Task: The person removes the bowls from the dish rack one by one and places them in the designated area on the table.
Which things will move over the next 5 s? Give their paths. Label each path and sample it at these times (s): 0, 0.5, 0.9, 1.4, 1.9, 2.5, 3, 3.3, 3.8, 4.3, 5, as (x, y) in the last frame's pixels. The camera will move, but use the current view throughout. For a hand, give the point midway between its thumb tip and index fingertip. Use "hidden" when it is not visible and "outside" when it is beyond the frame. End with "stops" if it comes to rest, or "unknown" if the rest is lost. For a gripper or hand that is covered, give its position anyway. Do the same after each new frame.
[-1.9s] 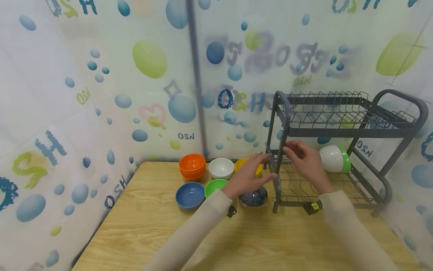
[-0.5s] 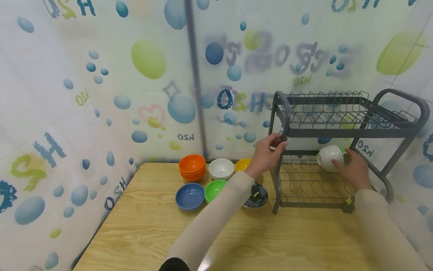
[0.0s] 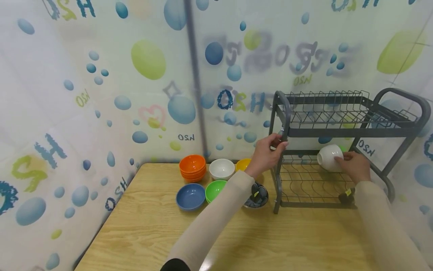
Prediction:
white bowl: (331, 158) (331, 158) (331, 159) (330, 158) (327, 158) (319, 158) (314, 158) (311, 159) (309, 163) (307, 168) (285, 177)
left hand: (283, 142) (284, 143) (284, 143) (283, 143) (283, 143) (283, 144) (283, 144) (283, 144) (283, 144) (277, 149) (278, 187)
right hand: (338, 156) (338, 157) (338, 158) (338, 158) (337, 157) (327, 158) (324, 160) (320, 162) (320, 169) (319, 179) (297, 190)

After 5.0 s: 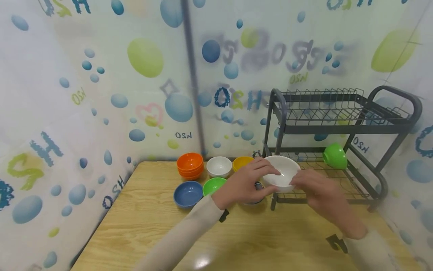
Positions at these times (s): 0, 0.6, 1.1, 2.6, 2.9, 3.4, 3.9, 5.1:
white bowl: (281, 172) (263, 177) (256, 174) (225, 156) (222, 157) (220, 163) stops
left hand: (275, 183) (258, 196) (250, 191) (223, 165) (221, 166) (219, 171) (221, 173) (242, 156)
right hand: (294, 186) (278, 189) (267, 185) (276, 138) stops

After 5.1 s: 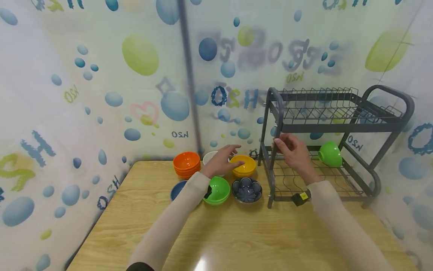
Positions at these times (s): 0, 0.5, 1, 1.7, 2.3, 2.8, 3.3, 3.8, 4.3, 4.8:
green bowl: (331, 155) (331, 155) (331, 155) (331, 155) (329, 154) (329, 154) (326, 154) (321, 154) (313, 153) (305, 157)
left hand: (240, 155) (263, 144) (273, 134) (274, 139) stops
right hand: (272, 140) (275, 142) (299, 143) (333, 145) (339, 154) (339, 155) (338, 154) (332, 155) (322, 156) (316, 163)

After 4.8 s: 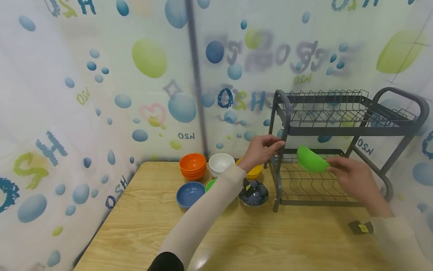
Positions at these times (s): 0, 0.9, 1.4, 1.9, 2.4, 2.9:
green bowl: (312, 160) (285, 175) (273, 179) (261, 174) (239, 168) (226, 177)
left hand: (279, 144) (272, 171) (266, 192) (255, 188) (236, 183) (223, 191)
right hand: (324, 166) (299, 183) (285, 188) (272, 180) (284, 151) (280, 141)

